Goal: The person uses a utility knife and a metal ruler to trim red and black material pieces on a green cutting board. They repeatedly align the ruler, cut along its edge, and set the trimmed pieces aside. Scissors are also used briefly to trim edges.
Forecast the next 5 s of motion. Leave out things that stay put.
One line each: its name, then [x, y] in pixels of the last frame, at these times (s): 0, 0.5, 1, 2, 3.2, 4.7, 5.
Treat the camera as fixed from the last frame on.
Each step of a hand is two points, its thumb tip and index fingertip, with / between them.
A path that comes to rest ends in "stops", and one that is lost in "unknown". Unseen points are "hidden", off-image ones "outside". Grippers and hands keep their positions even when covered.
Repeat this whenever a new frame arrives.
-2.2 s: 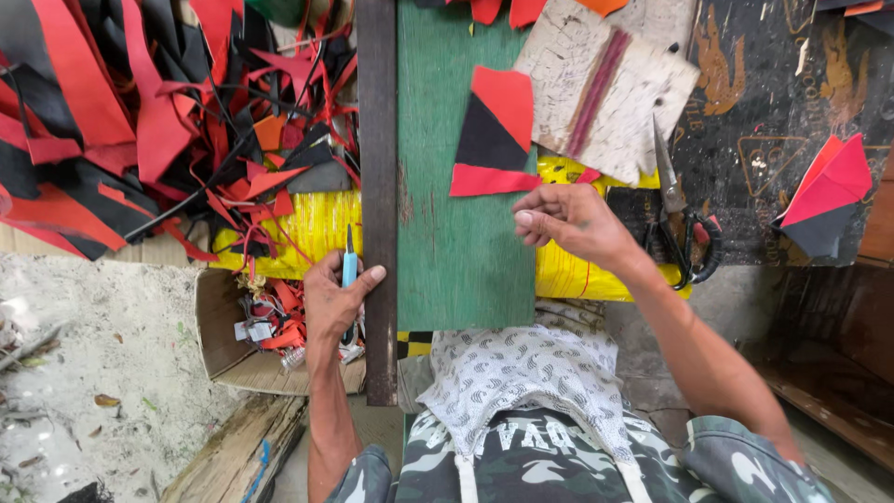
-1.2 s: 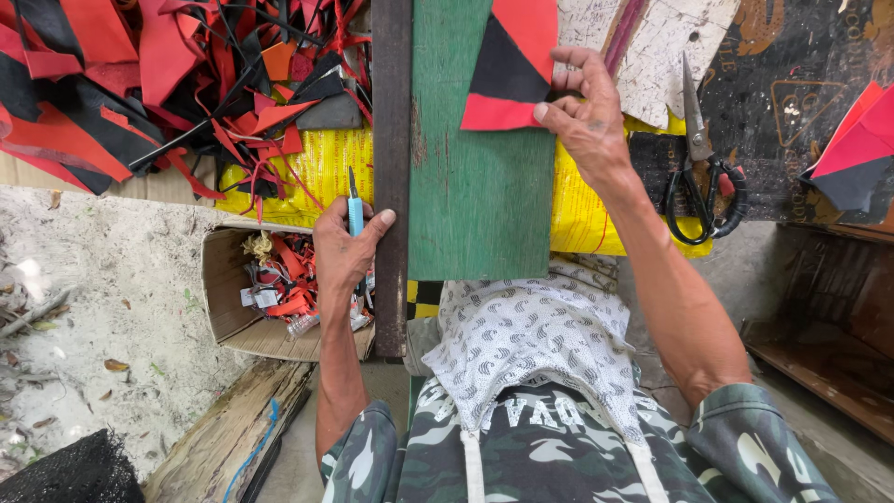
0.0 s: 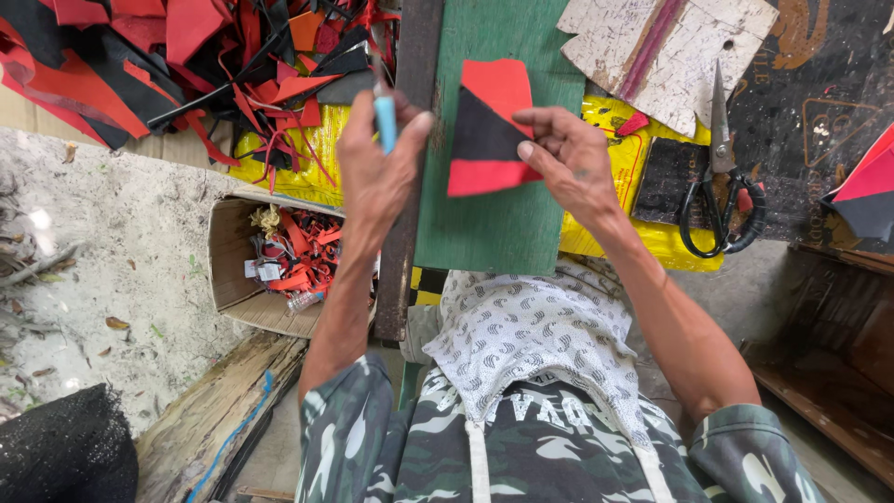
light blue utility knife: [386, 120] [366, 273] [378, 280] [391, 276] [395, 275] stops
long dark metal ruler: [412, 147] [409, 155] [420, 165] [432, 160] [433, 158] [434, 148] [435, 143]
red piece with black triangle stripe: [492, 130] [495, 125] [462, 96] [463, 92] [467, 99] [467, 69] [467, 69]
left hand: [420, 122]/[398, 119] [393, 269]/[377, 276] [401, 276]/[400, 287] [413, 263]/[417, 272] [415, 261]/[415, 286] [418, 260]/[417, 284] [418, 260]/[419, 278]
right hand: [521, 153]/[518, 124] [527, 160]/[524, 116] [483, 128]/[478, 81] [480, 117]/[475, 65] [485, 123]/[477, 73] [442, 129]/[436, 32] [446, 137]/[437, 30]

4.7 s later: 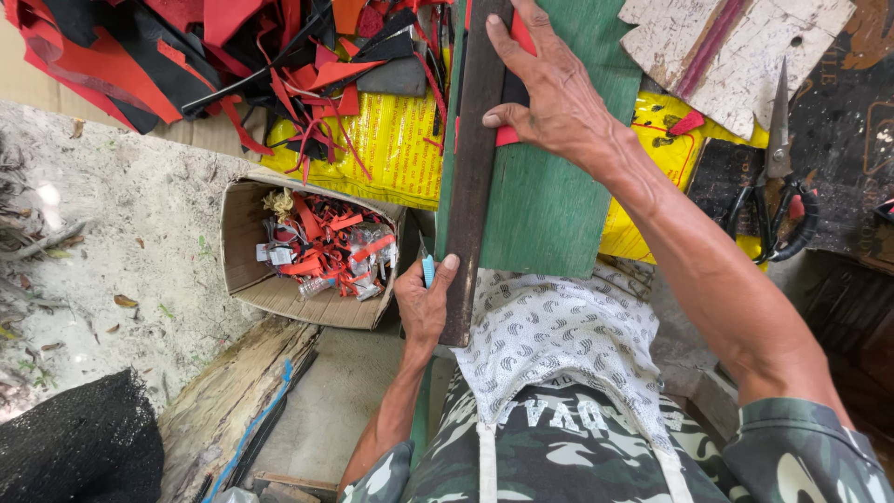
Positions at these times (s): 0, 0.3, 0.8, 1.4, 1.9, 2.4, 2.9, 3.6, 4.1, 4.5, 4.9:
light blue utility knife: [429, 272] [428, 271] [383, 203] [373, 109] [451, 61] [465, 25] [467, 29] [459, 130] [453, 196] [461, 70] [466, 30]
left hand: [451, 259]/[448, 282] [451, 259]/[450, 277] [375, 177]/[394, 184] [373, 121]/[365, 104] [451, 62]/[453, 43] [464, 25]/[471, 23] [465, 34]/[461, 62] [457, 139]/[455, 125] [452, 204]/[452, 190] [458, 82]/[460, 58] [464, 30]/[474, 18]
right hand: [486, 123]/[491, 18] [489, 131]/[490, 15] [487, 145]/[491, 18] [484, 144]/[490, 16] [491, 144]/[490, 14] [490, 152]/[490, 11] [492, 147]/[489, 13] [482, 144]/[491, 19] [478, 147]/[492, 30] [491, 144]/[493, 10] [489, 146]/[490, 12]

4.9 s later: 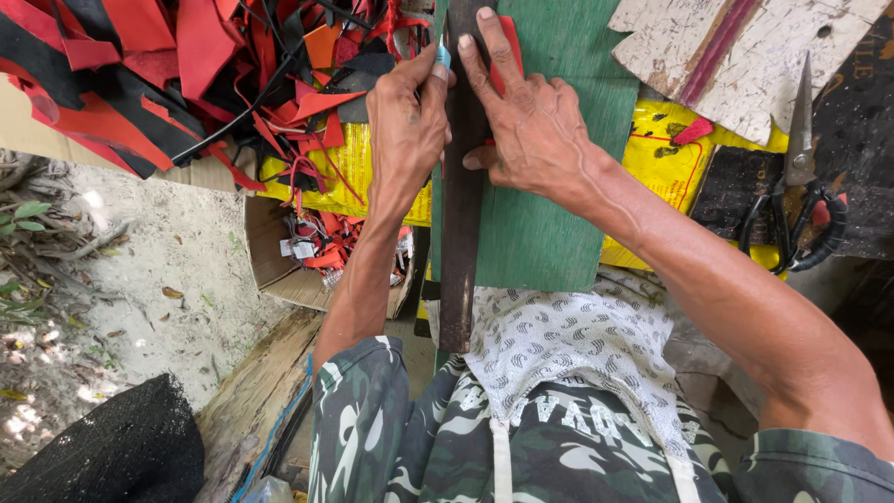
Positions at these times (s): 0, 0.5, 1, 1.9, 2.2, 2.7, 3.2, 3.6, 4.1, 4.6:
light blue utility knife: [443, 60] [445, 65] [445, 115] [445, 211] [444, 222] [434, 150] [442, 65] [445, 65] [445, 86] [446, 119]
left hand: [440, 63]/[451, 45] [438, 74]/[442, 71] [436, 130]/[444, 119] [440, 229]/[439, 202] [439, 235]/[438, 207] [435, 162]/[439, 134] [442, 71]/[448, 42] [440, 72]/[443, 62] [441, 102]/[441, 89] [439, 135]/[442, 117]
right hand: [480, 168]/[468, 38] [480, 167]/[468, 39] [474, 166]/[469, 38] [472, 169]/[478, 59] [472, 168]/[475, 52] [481, 163]/[468, 41] stops

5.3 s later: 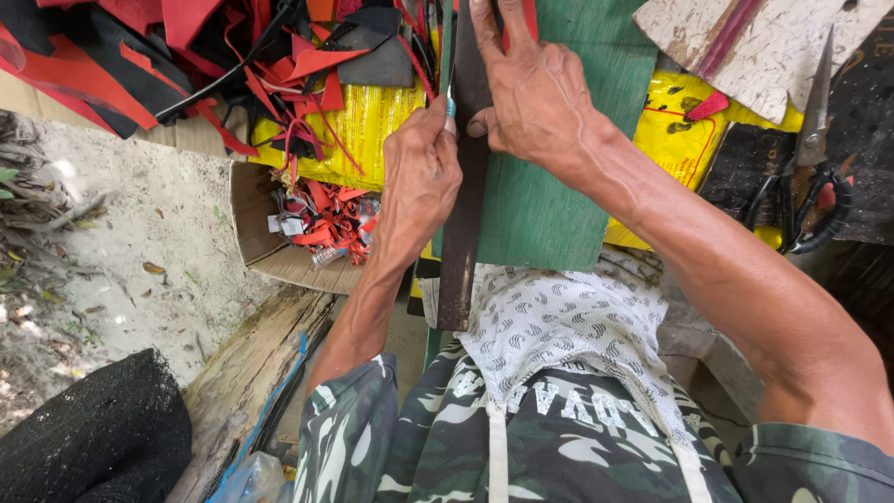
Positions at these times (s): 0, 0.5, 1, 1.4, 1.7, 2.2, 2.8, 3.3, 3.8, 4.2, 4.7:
light blue utility knife: [450, 109] [450, 142] [447, 191] [433, 144] [456, 20] [457, 18] [454, 92] [449, 166] [445, 165] [451, 155] [450, 157]
left hand: [443, 126]/[448, 101] [443, 156]/[447, 130] [442, 201]/[443, 169] [435, 152]/[438, 123] [452, 32]/[461, 10] [448, 26]/[452, 25] [446, 109]/[450, 91] [442, 186]/[446, 162] [441, 177]/[440, 152] [447, 165]/[443, 137] [442, 169]/[444, 143]
right hand: [481, 125]/outside [478, 133]/outside [476, 129]/[493, 10] [485, 131]/outside [491, 133]/outside [489, 135]/outside [488, 127]/outside [485, 125]/outside [489, 132]/[466, 61] [490, 128]/[459, 74] [493, 130]/[452, 79]

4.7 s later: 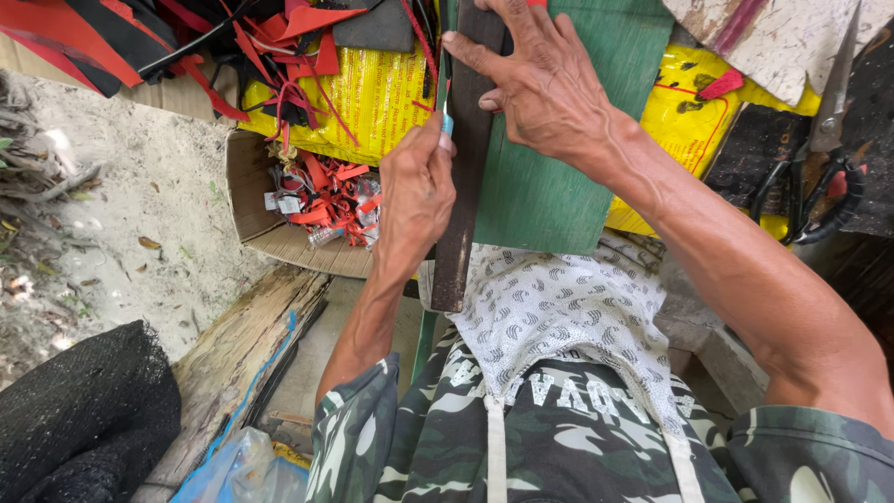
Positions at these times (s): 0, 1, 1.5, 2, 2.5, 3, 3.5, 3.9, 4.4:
light blue utility knife: [447, 127] [388, 254] [377, 235] [448, 145] [441, 138] stops
long dark metal ruler: [469, 129] [442, 128] [427, 110] [434, 79] stops
red piece with black triangle stripe: [524, 11] [509, 38] [591, 88] [591, 88] [596, 90] [572, 41] [592, 37] [611, 47] [608, 55]
black-handled scissors: [823, 141] [823, 141] [823, 141] [823, 141] [805, 148] [789, 218] [643, 233] [645, 225] [639, 217]
left hand: [439, 142]/[442, 114] [420, 258]/[398, 238] [402, 227]/[389, 216] [453, 146]/[432, 122] [566, 81]/[560, 15] [574, 112]/[564, 77] [599, 99]/[587, 76] [625, 112]/[609, 88] [628, 125]/[610, 120]
right hand: [494, 102]/[452, 43] [527, 21]/outside [652, 184]/[656, 181] [617, 158]/[670, 112] [770, 220]/[823, 194] [705, 285]/[714, 244] [605, 281]/[603, 260] [589, 263]/[598, 250] [589, 248]/[594, 243]

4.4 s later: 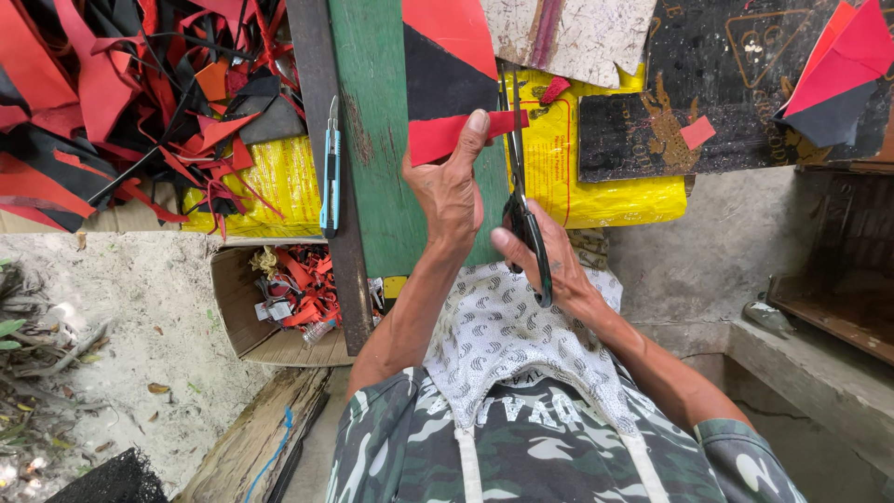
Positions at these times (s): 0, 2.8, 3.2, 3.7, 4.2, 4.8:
red piece with black triangle stripe: [450, 81] outside stops
black-handled scissors: [517, 193] [477, 145] stops
stack of red and black triangular pieces: [841, 77] [826, 92] [839, 91] [835, 23] stops
worn white card template with maroon stripe: [552, 24] [552, 24] [552, 24] [552, 24] outside outside
left hand: [477, 123]/[467, 125] [440, 131]/[434, 89] [443, 132]/[440, 92] [454, 115]/[447, 77] [469, 27]/outside [557, 115]/[550, 62]
right hand: [495, 235]/[509, 235] [842, 88]/[875, 78] [782, 112]/[863, 104] [842, 52]/[871, 48] [695, 77]/[719, 53] [626, 93]/[629, 54]

